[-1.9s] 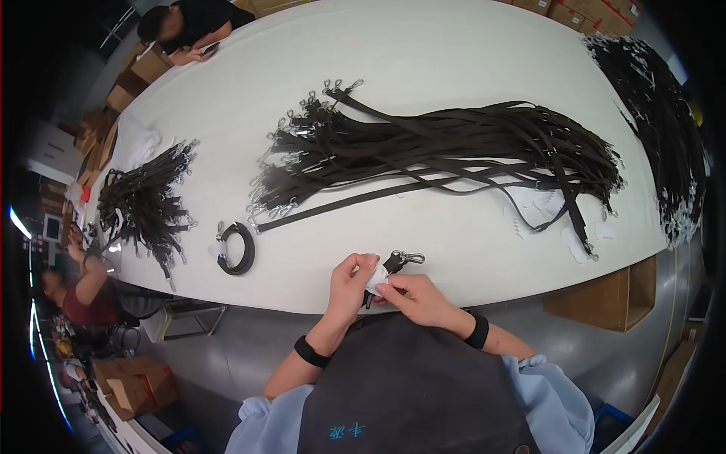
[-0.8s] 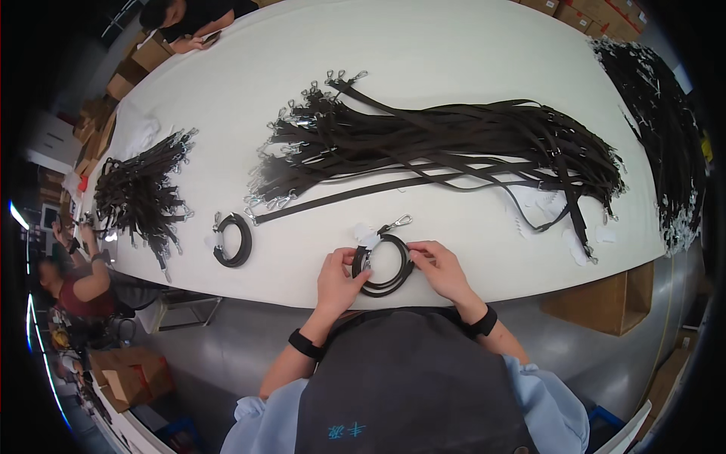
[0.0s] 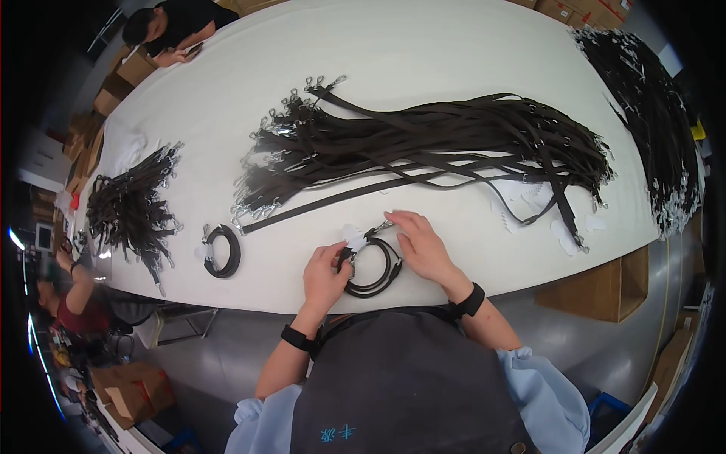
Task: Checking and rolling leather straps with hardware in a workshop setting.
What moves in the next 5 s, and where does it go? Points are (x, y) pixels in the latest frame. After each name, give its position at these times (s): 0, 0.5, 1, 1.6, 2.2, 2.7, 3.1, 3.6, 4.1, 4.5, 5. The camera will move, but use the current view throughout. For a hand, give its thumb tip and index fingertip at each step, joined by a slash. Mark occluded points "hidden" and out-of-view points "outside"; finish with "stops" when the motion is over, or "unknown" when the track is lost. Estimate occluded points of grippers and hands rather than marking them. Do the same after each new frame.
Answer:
coiled dark leather strap with white tag: (370, 267) (366, 263) (377, 281) (380, 291) (382, 285) (381, 285) (374, 282) (374, 283) (369, 279) (372, 274) (375, 278)
left hand: (347, 264)/(344, 244) (342, 263)/(339, 244) (356, 272)/(353, 254) (365, 276)/(364, 262) (378, 278)/(370, 262) (367, 272)/(364, 250) (356, 265)/(369, 255) (353, 263)/(359, 254) (357, 265)/(353, 253) (343, 261)/(355, 248) (357, 288)/(356, 253)
right hand: (402, 232)/(393, 221) (394, 237)/(386, 228) (379, 267)/(381, 251) (381, 268)/(379, 268) (380, 265)/(378, 264) (380, 258)/(376, 257) (379, 264)/(373, 257) (374, 271)/(367, 261) (386, 250)/(377, 241) (382, 260)/(379, 242) (384, 254)/(380, 242)

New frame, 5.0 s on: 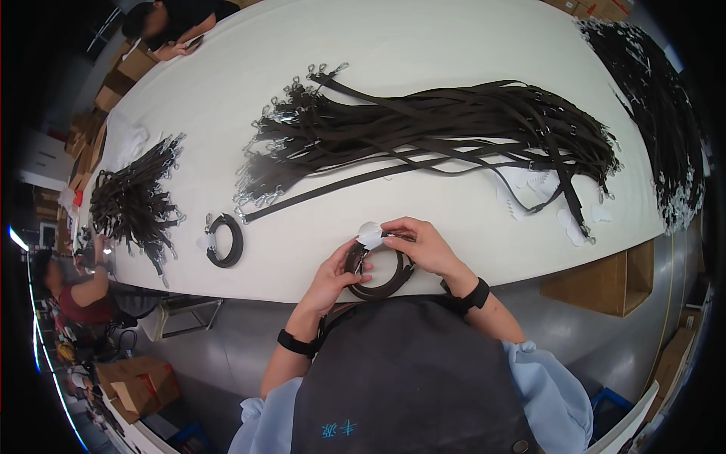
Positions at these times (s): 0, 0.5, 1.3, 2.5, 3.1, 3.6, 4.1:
coiled dark leather strap with white tag: (379, 266) (374, 263) (383, 268) (350, 266) (335, 261) (231, 236) (227, 238)
left hand: (361, 276)/(360, 240) (355, 244)/(353, 234) (372, 251)/(369, 261) (304, 245)/(302, 241) (318, 260)/(305, 252) (226, 247)/(214, 253) (220, 249)/(211, 251)
right hand: (388, 241)/(384, 229) (380, 243)/(373, 226) (385, 266)/(387, 278) (405, 211)/(404, 231) (422, 207)/(425, 225) (444, 208)/(444, 227) (494, 225)/(493, 243)

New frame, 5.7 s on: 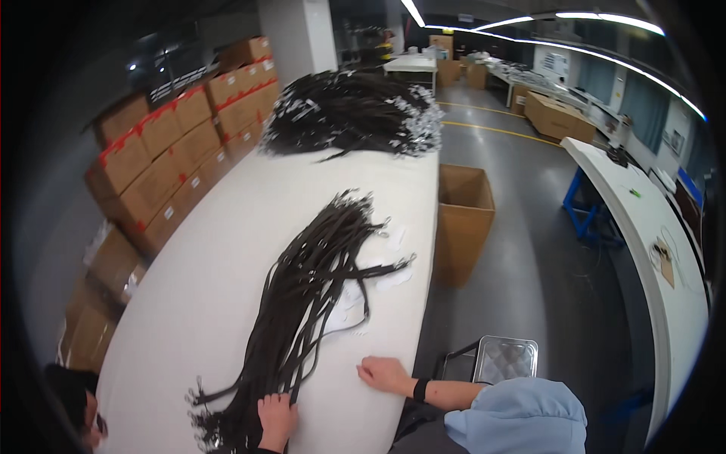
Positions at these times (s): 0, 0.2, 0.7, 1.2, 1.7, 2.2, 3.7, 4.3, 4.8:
long dark leather strap with metal clasps: hidden hidden hidden hidden (225, 353) (225, 401) outside outside outside
left hand: (294, 408)/(287, 402) (298, 389)/(290, 385) (297, 403)/(289, 395) (281, 393)/(270, 391) (106, 413)/(112, 398) (193, 437)/(209, 448) outside outside outside
right hand: (360, 368)/(370, 370) (365, 365)/(374, 368) (412, 303)/(394, 320) (648, 262)/(651, 275) (356, 292)/(348, 283) (371, 342)/(348, 330) outside (256, 434)/(257, 431) outside

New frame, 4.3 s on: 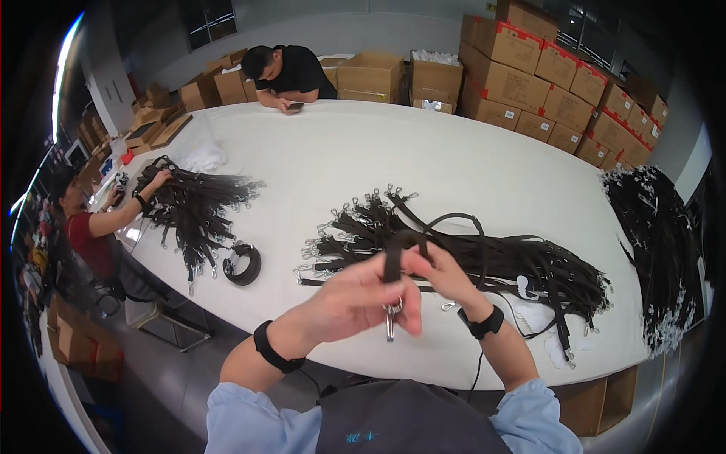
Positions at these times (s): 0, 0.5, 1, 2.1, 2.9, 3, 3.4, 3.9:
long dark leather strap with metal clasps: (403, 247) (347, 261) (389, 276) (371, 241) (362, 216) (381, 208) (289, 196) (308, 226)
left hand: (391, 279)/(421, 264) (320, 199)/(307, 170) (396, 289)/(414, 247) (300, 193)/(308, 214) (346, 167)/(365, 159) (364, 154)/(388, 145) (231, 96)/(248, 89) (238, 157)/(254, 149)
right hand: (413, 259)/(412, 259) (419, 319)/(413, 292) (419, 296)/(422, 289) (420, 282)/(411, 277) (371, 327)/(382, 277) (342, 302)/(357, 237) (372, 313)/(366, 290) (440, 322)/(430, 318)

